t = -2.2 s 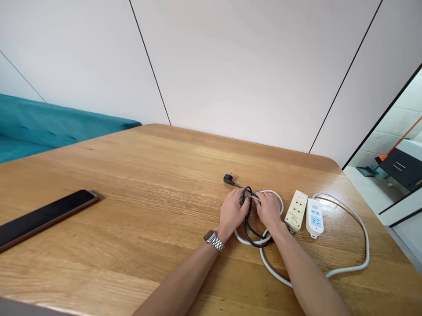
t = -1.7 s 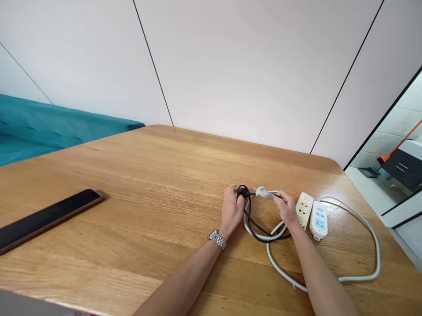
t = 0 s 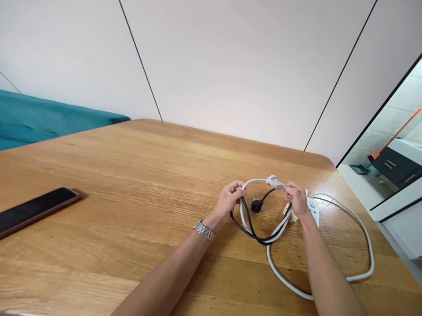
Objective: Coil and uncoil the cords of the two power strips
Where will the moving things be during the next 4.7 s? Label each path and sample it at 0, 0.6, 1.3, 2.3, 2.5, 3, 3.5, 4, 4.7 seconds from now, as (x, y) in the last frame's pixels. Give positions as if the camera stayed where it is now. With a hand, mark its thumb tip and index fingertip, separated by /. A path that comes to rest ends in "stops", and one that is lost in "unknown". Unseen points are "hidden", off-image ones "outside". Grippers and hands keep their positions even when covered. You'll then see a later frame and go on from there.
cream power strip with black cord: (291, 212) (295, 203) (291, 207) (293, 203) (305, 194) (296, 201) (303, 191) (299, 191) (295, 194)
white and blue power strip with white cord: (314, 215) (307, 221) (308, 224) (307, 223) (316, 216) (315, 217) (312, 214) (310, 215) (307, 219)
left hand: (248, 192)/(245, 192) (252, 191)/(244, 205) (225, 178)/(218, 193) (261, 194)/(264, 187) (285, 182)/(288, 179) (180, 136)/(184, 138) (167, 167)/(162, 174) (199, 193)/(207, 192) (218, 216)/(223, 209)
right hand: (283, 188)/(287, 195) (276, 192)/(274, 191) (284, 197)/(288, 200) (298, 174)/(304, 183) (276, 187)/(277, 192) (248, 233)/(247, 216) (279, 191)/(280, 199) (274, 194)/(275, 195) (200, 258)/(188, 269)

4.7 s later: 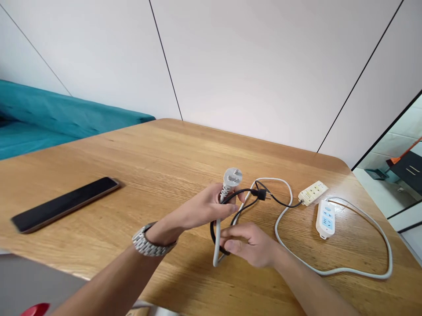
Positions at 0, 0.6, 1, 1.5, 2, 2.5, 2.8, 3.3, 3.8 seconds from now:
left hand: (240, 209)/(243, 203) (255, 208)/(252, 210) (265, 226)/(268, 220) (263, 225)/(275, 205) (262, 210)/(265, 194) (242, 185)/(241, 175) (256, 195)/(256, 187) (259, 266)/(269, 214) (245, 246)/(251, 250)
right hand: (225, 245)/(213, 255) (267, 194)/(257, 200) unknown

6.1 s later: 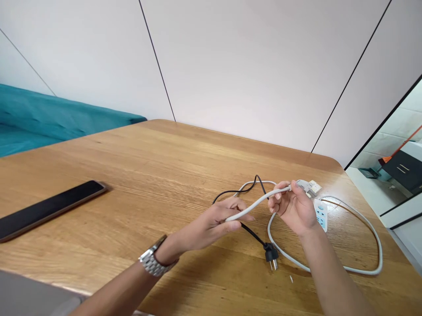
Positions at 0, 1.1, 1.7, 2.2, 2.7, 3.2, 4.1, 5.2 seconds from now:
cream power strip with black cord: (313, 188) (306, 192) (306, 192) (306, 191) (310, 188) (306, 191) hidden (296, 195)
left hand: (240, 225)/(251, 228) (217, 183)/(208, 196) (232, 207)/(227, 212) (246, 207)/(257, 188) (303, 211)/(307, 198) (169, 121)/(187, 160) (260, 154)/(259, 171) (196, 144)/(204, 150)
right hand: (291, 182)/(279, 189) (259, 199)/(259, 202) (232, 269)/(240, 246) (251, 205)/(254, 210) (285, 177)/(277, 184) (263, 197)/(270, 184) (290, 185)/(279, 176) (272, 230)/(277, 242)

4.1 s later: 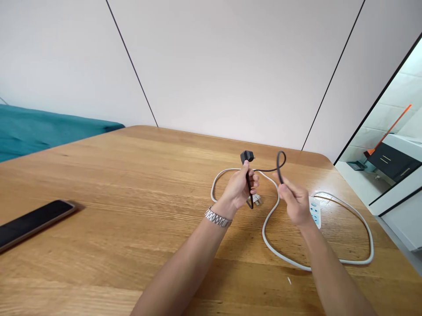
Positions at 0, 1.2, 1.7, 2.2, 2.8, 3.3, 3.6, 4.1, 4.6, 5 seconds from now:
cream power strip with black cord: hidden (289, 195) (287, 184) (286, 184) (286, 191) (287, 192) (288, 185) (289, 188) (289, 191) (285, 190)
left hand: (249, 156)/(249, 175) (181, 151)/(189, 157) (226, 147)/(231, 158) (246, 158)/(238, 167) (227, 143)/(228, 168) (222, 144)/(212, 163) (253, 157)/(246, 172) (245, 164)/(245, 170) (245, 159)/(251, 166) (120, 138)/(122, 150)
right hand: (281, 186)/(270, 178) (266, 235)/(272, 246) (268, 195)/(282, 201) unknown

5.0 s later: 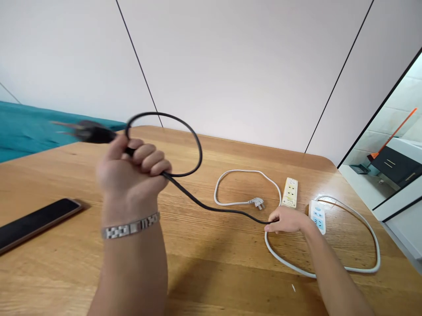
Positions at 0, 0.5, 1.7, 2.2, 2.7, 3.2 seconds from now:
cream power strip with black cord: (289, 193) (287, 193) (258, 212) (274, 194) (282, 200) (273, 188)
left hand: (130, 139)/(131, 151) (259, 168)/(248, 180) (224, 155)/(219, 176) (229, 156)/(220, 174) (276, 197)/(276, 193) (275, 193)/(271, 186)
right hand: (266, 231)/(278, 233) (299, 173)/(287, 179) (260, 234)/(256, 211) (292, 195)/(297, 179) (300, 178)/(304, 174) (276, 182)/(274, 178)

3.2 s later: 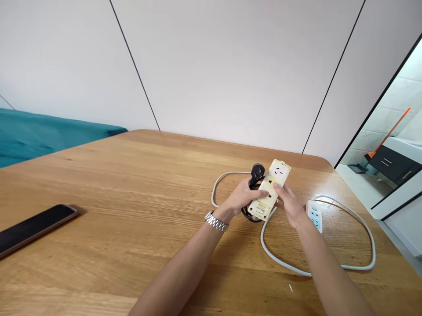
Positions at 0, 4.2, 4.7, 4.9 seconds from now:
cream power strip with black cord: (270, 190) (323, 183) stops
right hand: (272, 184)/(271, 179) (274, 204)/(276, 192) (260, 215)/(260, 205) (263, 213)/(263, 204)

